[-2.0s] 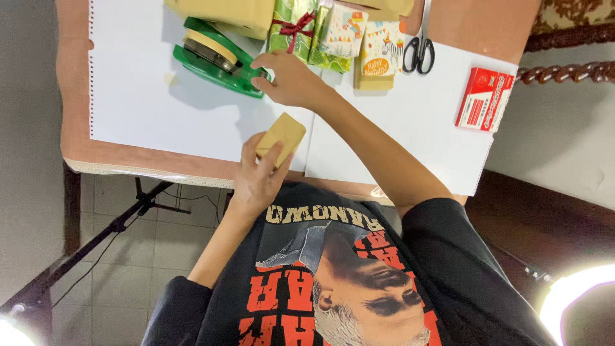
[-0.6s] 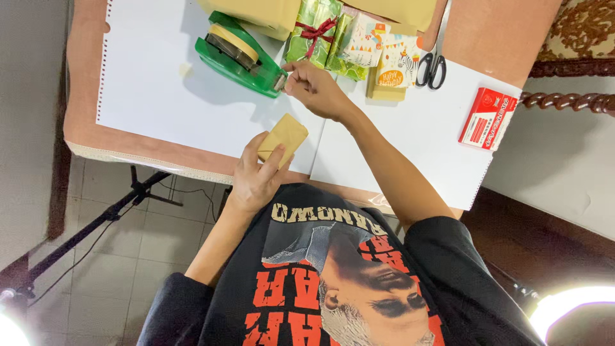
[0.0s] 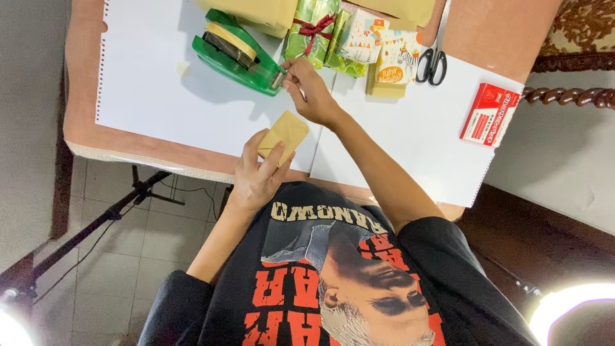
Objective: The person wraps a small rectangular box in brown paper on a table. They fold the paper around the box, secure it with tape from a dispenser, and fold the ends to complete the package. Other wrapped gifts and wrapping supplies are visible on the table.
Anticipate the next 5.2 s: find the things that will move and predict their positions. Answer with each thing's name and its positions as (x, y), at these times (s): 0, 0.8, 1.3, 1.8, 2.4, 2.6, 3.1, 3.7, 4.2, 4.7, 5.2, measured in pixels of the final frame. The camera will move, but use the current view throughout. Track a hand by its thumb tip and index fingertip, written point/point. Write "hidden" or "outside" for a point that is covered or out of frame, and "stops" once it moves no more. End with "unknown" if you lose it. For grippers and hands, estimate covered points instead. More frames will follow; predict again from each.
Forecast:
small box wrapped in brown paper: (283, 136) (285, 136) (285, 131) (291, 130) (302, 133) (303, 133) (306, 134) (313, 125) (332, 134) (335, 114) (342, 116)
left hand: (291, 155)/(281, 142) (291, 155)/(283, 141) (287, 154)/(284, 140) (291, 155)/(299, 145) (301, 160)/(307, 149) (301, 160)/(309, 149) (307, 161)/(317, 142) (313, 148)/(308, 124) (321, 117)/(319, 98) (322, 100)/(313, 82) (341, 126)/(324, 103)
right hand: (287, 84)/(290, 80) (290, 79)/(289, 72) (331, 111)/(329, 109) (322, 145)/(324, 139) (324, 152)/(335, 108) (323, 153)/(335, 111) (324, 147)/(342, 118) (324, 144)/(346, 120) (340, 130)/(362, 103) (328, 155)/(350, 111) (336, 140)/(358, 116)

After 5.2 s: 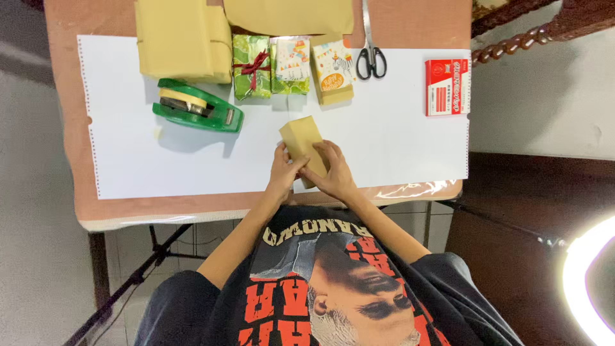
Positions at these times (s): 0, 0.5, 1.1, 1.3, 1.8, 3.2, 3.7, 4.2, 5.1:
small box wrapped in brown paper: (305, 147) (327, 150) (349, 113) (348, 97) (346, 80) (258, 33) (261, 40) (260, 38) (253, 36)
left hand: (306, 156)/(289, 140) (320, 158)/(310, 132) (343, 123)/(334, 105) (346, 106)/(337, 88) (346, 87)/(334, 71) (248, 50)/(229, 28) (258, 67)/(240, 42) (266, 75)/(250, 55) outside
right hand: (305, 170)/(317, 143) (332, 163)/(340, 153) (364, 114)/(362, 112) (364, 95)/(365, 90) (359, 76)/(362, 61) (269, 60)/(280, 53) (270, 69)/(275, 72) (270, 71)/(278, 75) outside

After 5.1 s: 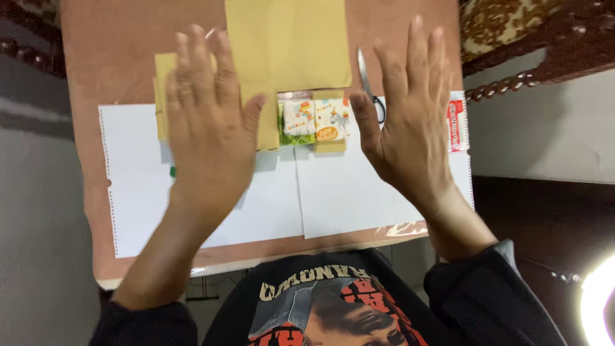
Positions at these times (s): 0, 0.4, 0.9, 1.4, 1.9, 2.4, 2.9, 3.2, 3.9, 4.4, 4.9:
sheet of brown wrapping paper: (288, 42) (288, 42) (288, 42) (288, 42) (275, 40) outside (326, 140) (325, 188) (313, 203) (319, 198) (319, 198)
left hand: (264, 96)/(216, 37) (263, 47)/outside outside outside (223, 20)/(224, 19) outside (255, 126)/(250, 133) (265, 182)/(268, 178) (261, 196)/(259, 190) (277, 202)/(261, 181) (288, 141)/(262, 83)
right hand: (355, 100)/(381, 51) (426, 68)/outside outside outside (324, 35)/(346, 18) outside/(350, 8) (413, 141)/(415, 132) (389, 185)/(390, 180) (367, 200)/(371, 198) (372, 194)/(387, 183) (436, 172)/(459, 132)

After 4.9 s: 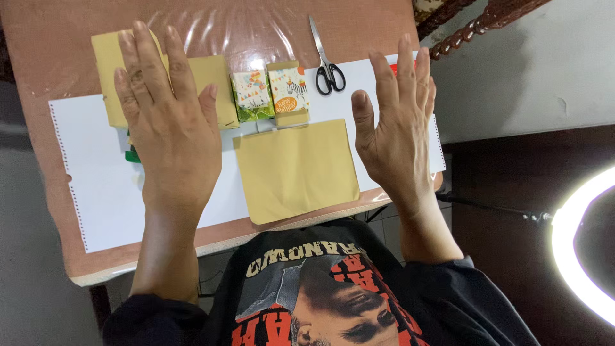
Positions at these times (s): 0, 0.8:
left hand: (214, 92)/(167, 31) (335, 32)/outside
right hand: (356, 94)/(378, 54) (475, 36)/(498, 12)

